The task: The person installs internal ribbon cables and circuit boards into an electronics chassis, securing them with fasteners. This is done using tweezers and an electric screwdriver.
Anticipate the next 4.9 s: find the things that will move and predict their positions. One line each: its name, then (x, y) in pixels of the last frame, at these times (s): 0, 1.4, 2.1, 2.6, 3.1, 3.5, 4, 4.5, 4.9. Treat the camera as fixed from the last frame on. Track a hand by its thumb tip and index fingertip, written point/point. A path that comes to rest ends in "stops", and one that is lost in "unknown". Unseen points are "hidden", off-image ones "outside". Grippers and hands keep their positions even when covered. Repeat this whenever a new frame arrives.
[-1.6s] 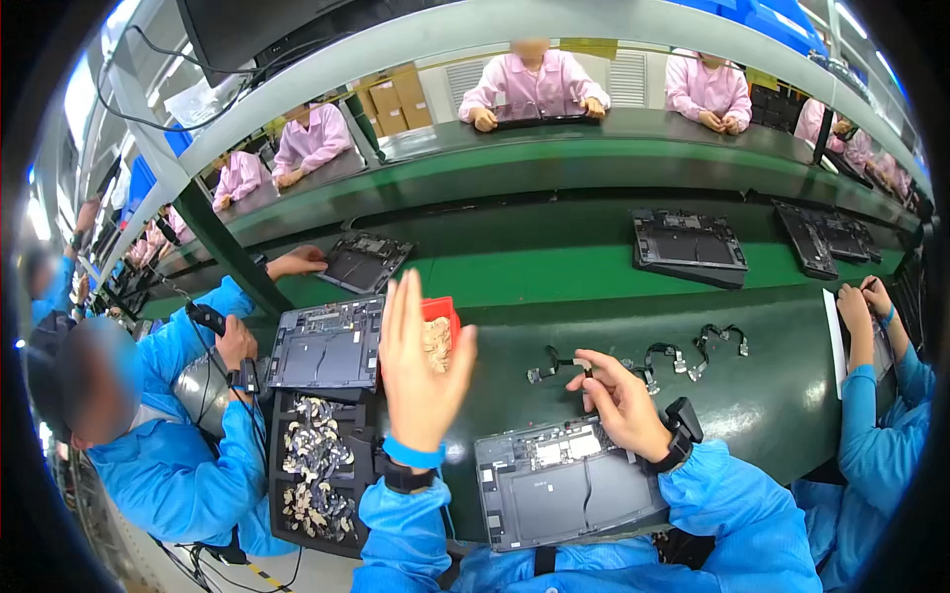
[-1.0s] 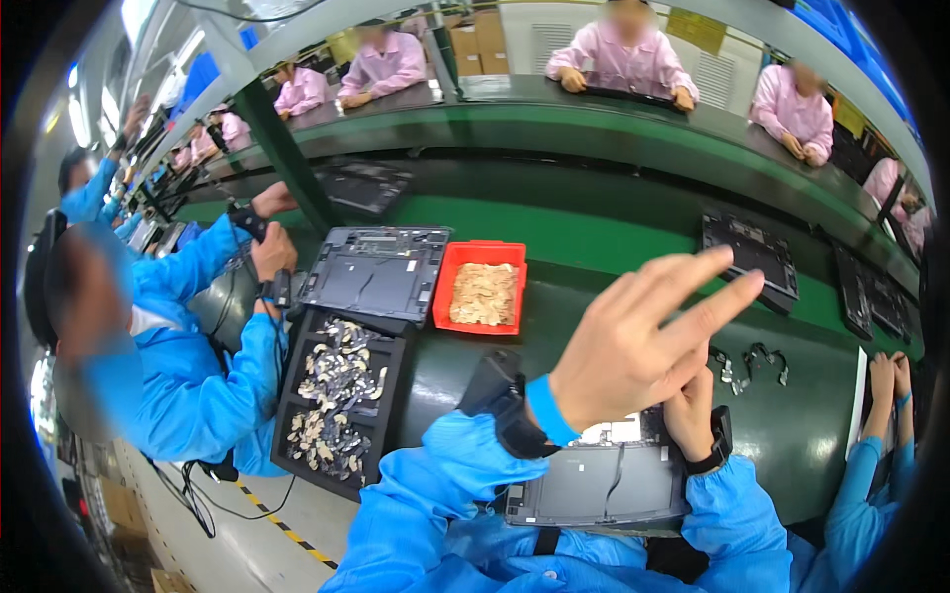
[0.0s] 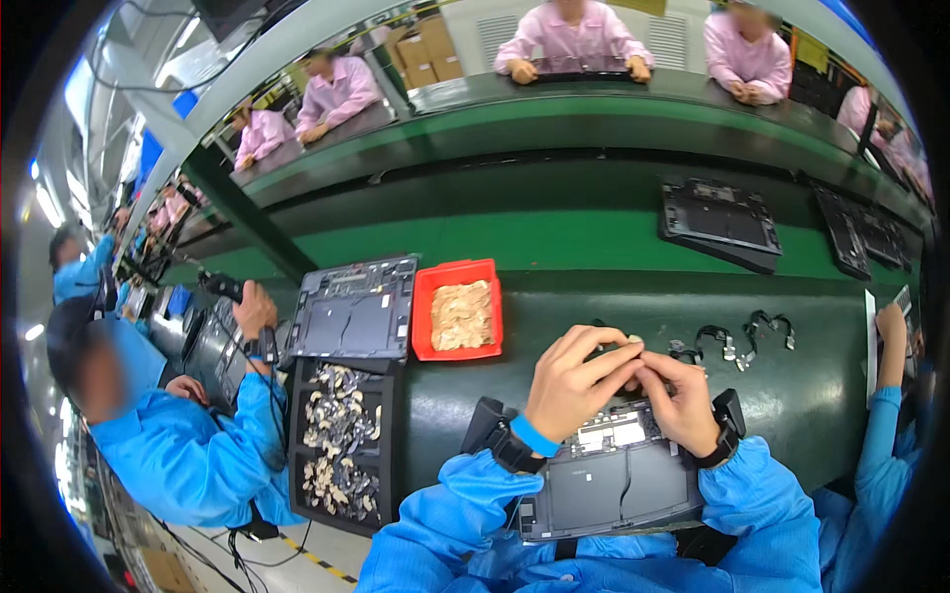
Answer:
small black ribbon cable: (635, 353) (637, 355) (640, 368) (656, 397) (628, 377) (633, 409) (688, 441) (680, 439) (687, 455)
left hand: (633, 365)/(638, 345) (529, 303)/(527, 312) (634, 380)/(634, 384) (652, 409)/(651, 394) (629, 384)/(628, 370) (639, 424)/(638, 405) (648, 441)/(677, 428) (642, 443)/(660, 447) (648, 394)/(667, 380)
right hand: (639, 373)/(630, 357) (646, 373)/(636, 352) (650, 371)/(639, 349) (676, 363)/(663, 362) (672, 358)/(657, 332) (678, 358)/(672, 352) (704, 443)/(703, 434) (692, 438)/(691, 436) (690, 442)/(690, 439)

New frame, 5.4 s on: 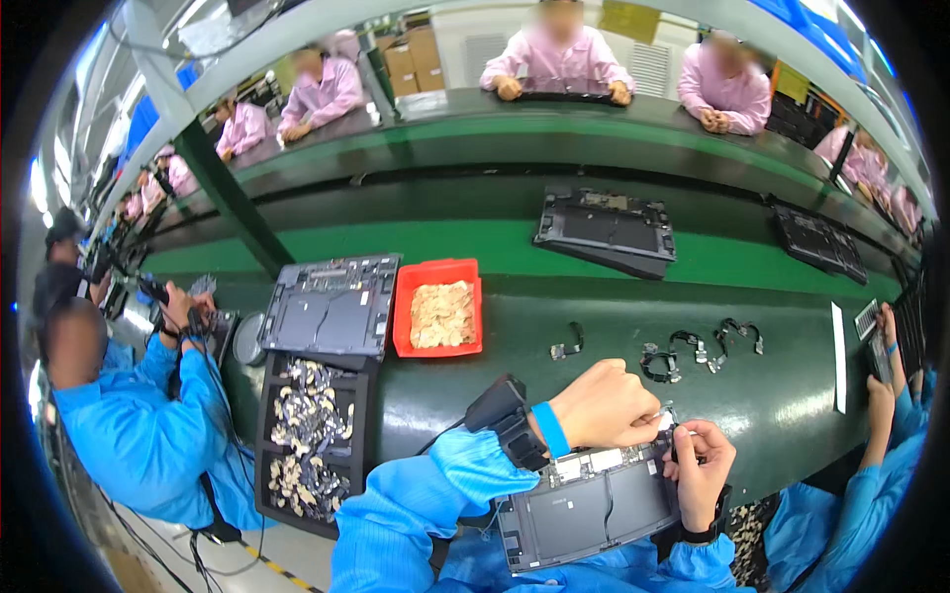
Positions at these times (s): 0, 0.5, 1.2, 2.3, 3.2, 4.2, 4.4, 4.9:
small black ribbon cable: (667, 436) (663, 446) (645, 452) (640, 451) (641, 450) (638, 463) (642, 455) (655, 455)
left hand: (654, 421)/(634, 422) (637, 447)/(617, 443) (630, 448)/(612, 441) (620, 453)/(615, 454) (618, 448)/(612, 448) (624, 467)/(614, 461) (623, 461)/(629, 452) (634, 456)/(636, 444)
right hand: (678, 428)/(678, 428) (676, 439)/(678, 438) (659, 448)/(660, 447) (653, 448)/(652, 453) (652, 447)/(651, 454) (647, 452)/(646, 459) (648, 448)/(647, 453) (679, 444)/(676, 442)

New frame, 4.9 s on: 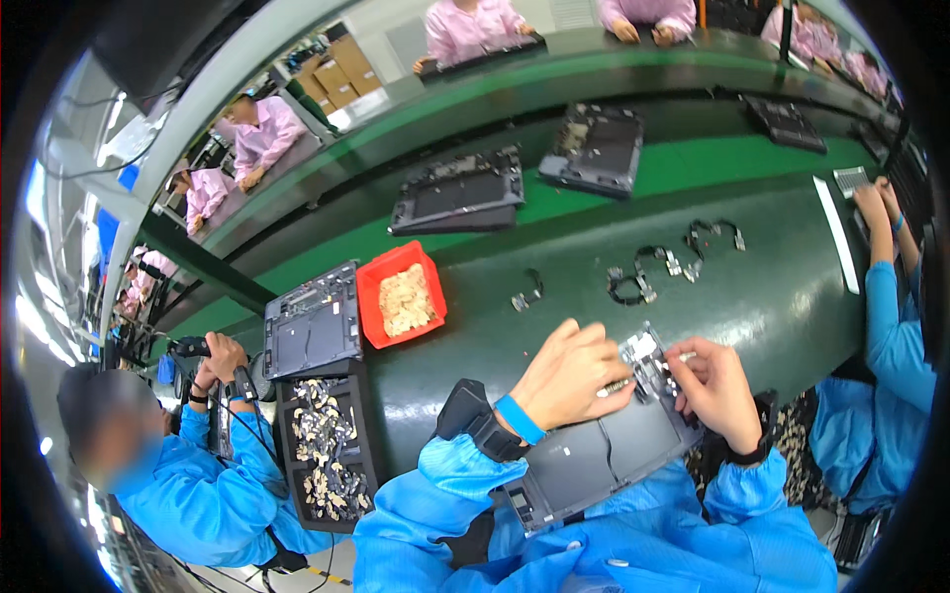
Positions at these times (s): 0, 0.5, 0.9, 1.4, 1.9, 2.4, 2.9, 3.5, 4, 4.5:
open gray laptop chassis: (597, 437) (597, 437) (597, 437) (597, 437) (597, 437) (598, 419) (600, 417) (597, 429) (597, 419) (589, 405)
left hand: (625, 387)/(624, 374) (658, 403)/(661, 387) (652, 403)/(657, 393) (651, 400)/(655, 389) (661, 395)/(663, 385) (692, 417)/(674, 386) (671, 388)/(668, 380) (667, 408)/(672, 397) (670, 408)/(669, 386) (680, 471)/(664, 385)
right hand: (672, 363)/(671, 361) (701, 342)/(695, 334) (695, 345)/(690, 334) (683, 354)/(678, 344) (684, 352)/(681, 340) (694, 357)/(691, 350) (695, 346)/(692, 338) (693, 365)/(691, 359) (692, 361)/(688, 353) (673, 370)/(677, 363)

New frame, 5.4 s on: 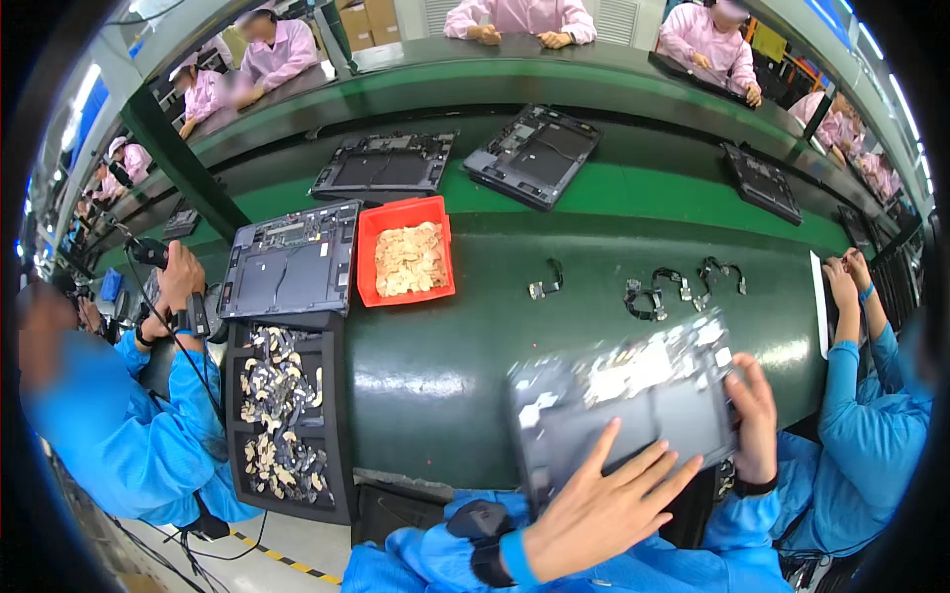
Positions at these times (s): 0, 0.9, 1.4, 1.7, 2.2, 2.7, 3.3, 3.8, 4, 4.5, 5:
open gray laptop chassis: (623, 412) (642, 173) stops
open gray laptop chassis: (533, 154) (533, 154) (538, 120) (583, 95) (670, 358) (582, 416) (587, 433) stops
small black ribbon cable: hidden hidden hidden hidden hidden (275, 399) (567, 346) (538, 332) (558, 324) (562, 325) (586, 318)
left hand: (657, 514)/(683, 457) (495, 447)/(490, 433) (506, 428)/(501, 413) (503, 458)/(495, 433) (292, 393)/(272, 383) (275, 396)/(272, 388) (555, 353)/(559, 339) (542, 325)/(546, 305) (536, 316)/(539, 304) (545, 330)/(550, 311) (582, 332)/(586, 317)
right hand: (729, 378)/(727, 360) (612, 153)/(617, 182) (573, 109)/(569, 116) (615, 90)/(606, 90) (747, 355)/(728, 328) (646, 383)/(620, 371) (586, 351)/(557, 372) (564, 354)/(556, 353) (571, 351)/(564, 342) (583, 349)/(571, 322) (604, 339)/(595, 320)

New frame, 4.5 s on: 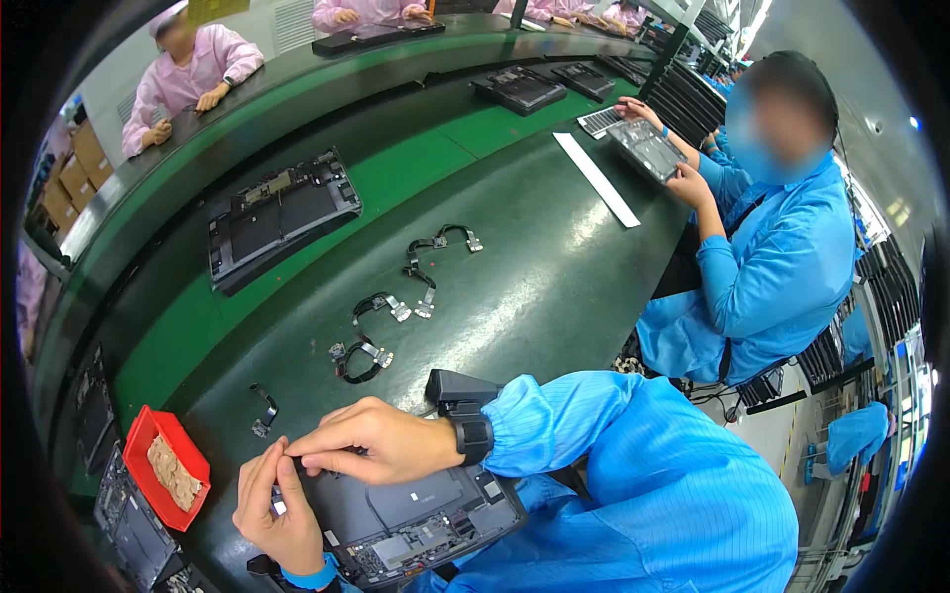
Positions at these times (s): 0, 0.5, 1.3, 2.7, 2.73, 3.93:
small black ribbon cable: (291, 452) (307, 427) (334, 387) (317, 442) (317, 436) hidden
left hand: (287, 461)/(277, 442) (317, 439)/(305, 428) (235, 448)/(221, 442) (313, 455)/(305, 445) (313, 453)/(305, 442) (156, 475)/(143, 453)
right hand: (321, 465)/(289, 452) (335, 437)/(313, 426) (353, 385)/(331, 383) (340, 452)/(314, 443) (340, 452)/(314, 443) (736, 205)/(730, 191)

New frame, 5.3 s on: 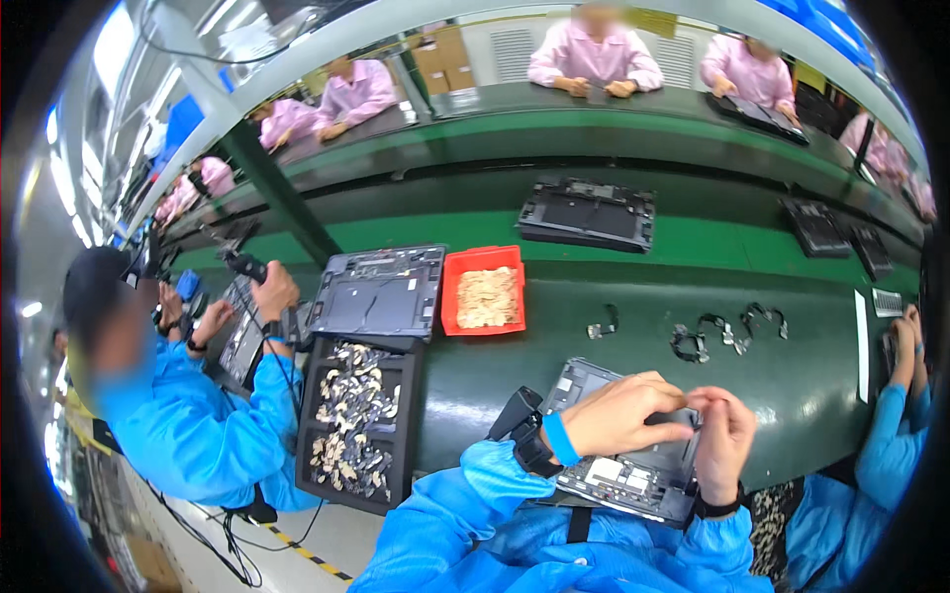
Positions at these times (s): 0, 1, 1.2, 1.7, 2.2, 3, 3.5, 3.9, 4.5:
open gray laptop chassis: (623, 445) (626, 482) (628, 474) (624, 474) (605, 472) (627, 476) (599, 484) (511, 475) (596, 451)
small black ribbon cable: (692, 403) (732, 375) (739, 413) (704, 410) (707, 439) (722, 467) (674, 457) (685, 450) (701, 440)
left hand: (677, 433)/(675, 409) (545, 519)/(528, 509) (562, 448)/(550, 428) (575, 439)/(570, 421) (545, 440)/(543, 427) (613, 454)/(614, 402) (585, 465)/(561, 451) (452, 482)/(469, 467) (625, 549)/(649, 548)
right hand: (716, 405)/(701, 401) (732, 379)/(733, 365) (736, 418)/(735, 410) (703, 424)/(701, 415) (705, 442)/(704, 437) (733, 450)/(734, 449) (671, 458)/(678, 452) (785, 488)/(786, 495) (703, 442)/(703, 437)

